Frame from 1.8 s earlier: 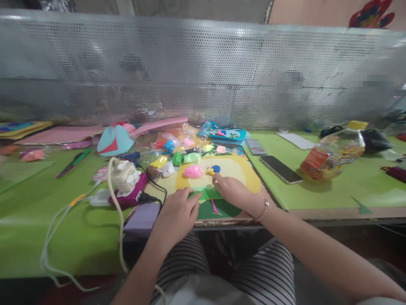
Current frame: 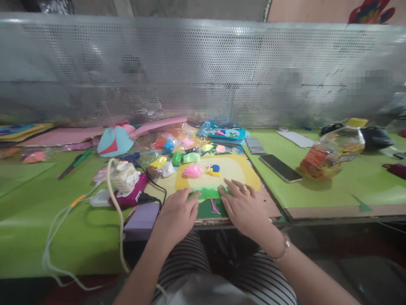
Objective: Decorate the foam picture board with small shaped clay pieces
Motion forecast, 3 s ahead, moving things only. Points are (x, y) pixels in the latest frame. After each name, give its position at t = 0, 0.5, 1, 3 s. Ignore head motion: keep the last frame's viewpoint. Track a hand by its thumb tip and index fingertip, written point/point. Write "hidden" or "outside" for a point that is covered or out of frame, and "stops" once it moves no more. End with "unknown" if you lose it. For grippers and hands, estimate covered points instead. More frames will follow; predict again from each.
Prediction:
right hand: (225, 198)/(219, 191) (206, 203)/(202, 195) (203, 206)/(199, 196) (197, 175)/(190, 163)

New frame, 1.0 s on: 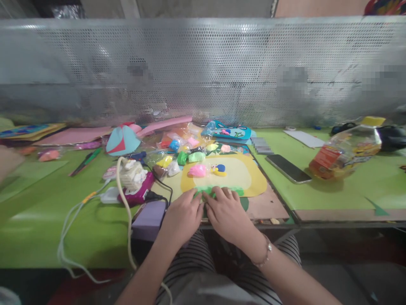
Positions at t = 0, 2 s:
right hand: (209, 205)/(204, 195) (202, 175)/(195, 162)

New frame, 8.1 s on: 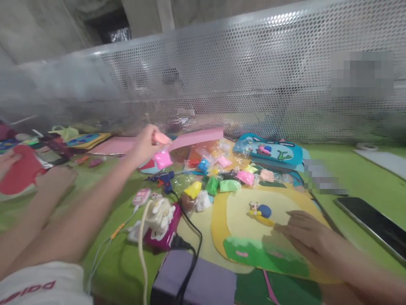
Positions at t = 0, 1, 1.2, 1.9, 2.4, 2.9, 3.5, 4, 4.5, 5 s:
bag of bright pink clay: (163, 159) (236, 215) (263, 229) (276, 224) (272, 215) (277, 232) (274, 229) (274, 233) (276, 232) (272, 238)
bag of salmon-orange clay: (162, 138) (203, 156) stops
left hand: (163, 145)/(158, 136) (230, 196)/(239, 188) (261, 224)/(271, 225) (271, 221)/(278, 225) (275, 227)/(269, 233) (284, 236)/(277, 241) (280, 227)/(277, 231) (273, 232)/(274, 237) (266, 232)/(268, 246) (289, 255)/(275, 222)
right hand: (286, 232)/(271, 230) (283, 232)/(271, 236) (285, 241)/(271, 229) (282, 219)/(276, 222) (277, 224)/(285, 231) (281, 228)/(279, 244) (279, 231)/(284, 240) (275, 228)/(283, 243) (284, 232)/(297, 244) (292, 238)/(296, 241)

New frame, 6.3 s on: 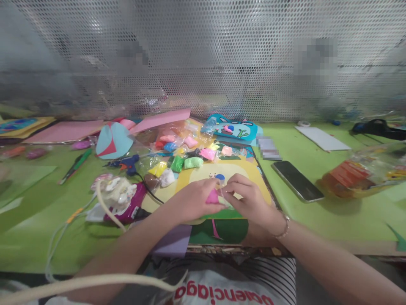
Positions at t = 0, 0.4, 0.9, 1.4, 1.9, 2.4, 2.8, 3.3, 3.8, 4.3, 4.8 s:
bag of bright pink clay: (213, 197) (186, 201) (181, 233) (185, 230) (186, 232) (187, 234) (188, 235) (187, 236) (188, 236) (190, 230) hidden
left hand: (224, 207)/(220, 191) (197, 212)/(195, 188) (188, 228)/(193, 214) (189, 227)/(191, 217) (190, 229)/(194, 216) (191, 231)/(193, 222) (191, 233)/(191, 229) (193, 233)/(196, 221) (194, 236)/(197, 219) (198, 224)/(203, 203) (218, 171)/(217, 183)
right hand: (224, 192)/(223, 198) (229, 181)/(232, 192) (200, 209)/(194, 214) (198, 213)/(197, 216) (209, 214)/(196, 215) (208, 217)/(196, 215) (203, 220)/(201, 218) (209, 223)/(198, 215) (209, 222)/(199, 217) (219, 191)/(207, 192) (219, 182)/(220, 185)

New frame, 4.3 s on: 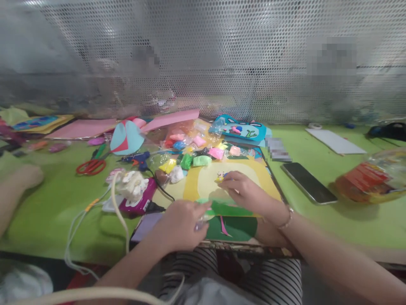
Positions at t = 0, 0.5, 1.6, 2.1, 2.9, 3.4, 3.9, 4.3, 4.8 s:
bag of bright pink clay: (200, 225) hidden (221, 187) (221, 190) (221, 186) (220, 184) (216, 176) hidden hidden
left hand: (207, 219)/(212, 199) (228, 168)/(226, 180) (225, 168)/(220, 185) (225, 170)/(221, 187) (223, 167)/(219, 184) (223, 168)/(218, 184) (214, 172)/(212, 169) (215, 169)/(211, 173) (215, 174)/(212, 174)
right hand: (229, 188)/(217, 188) (229, 179)/(230, 182) (228, 185)/(226, 188) (225, 187)/(224, 190) (224, 184)/(221, 187) (240, 182)/(237, 184) (212, 205)/(208, 206) (221, 212)/(204, 199) (221, 220)/(209, 211)

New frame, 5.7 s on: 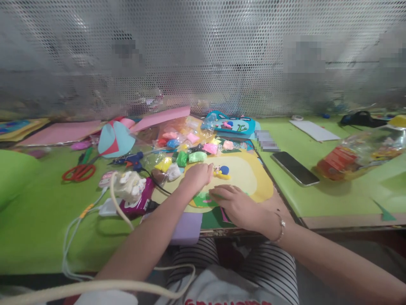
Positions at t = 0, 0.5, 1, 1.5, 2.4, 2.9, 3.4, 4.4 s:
left hand: (210, 172)/(210, 168) (212, 169)/(208, 172) (212, 159)/(211, 171) (218, 165)/(219, 174) (219, 163)/(219, 174) (212, 161)/(211, 169) stops
right hand: (221, 207)/(208, 201) (221, 209)/(207, 203) (225, 167)/(218, 168) (223, 175)/(221, 176) (222, 173)/(221, 178) (229, 167)/(227, 169) (232, 190)/(236, 191) (239, 193)/(230, 191)

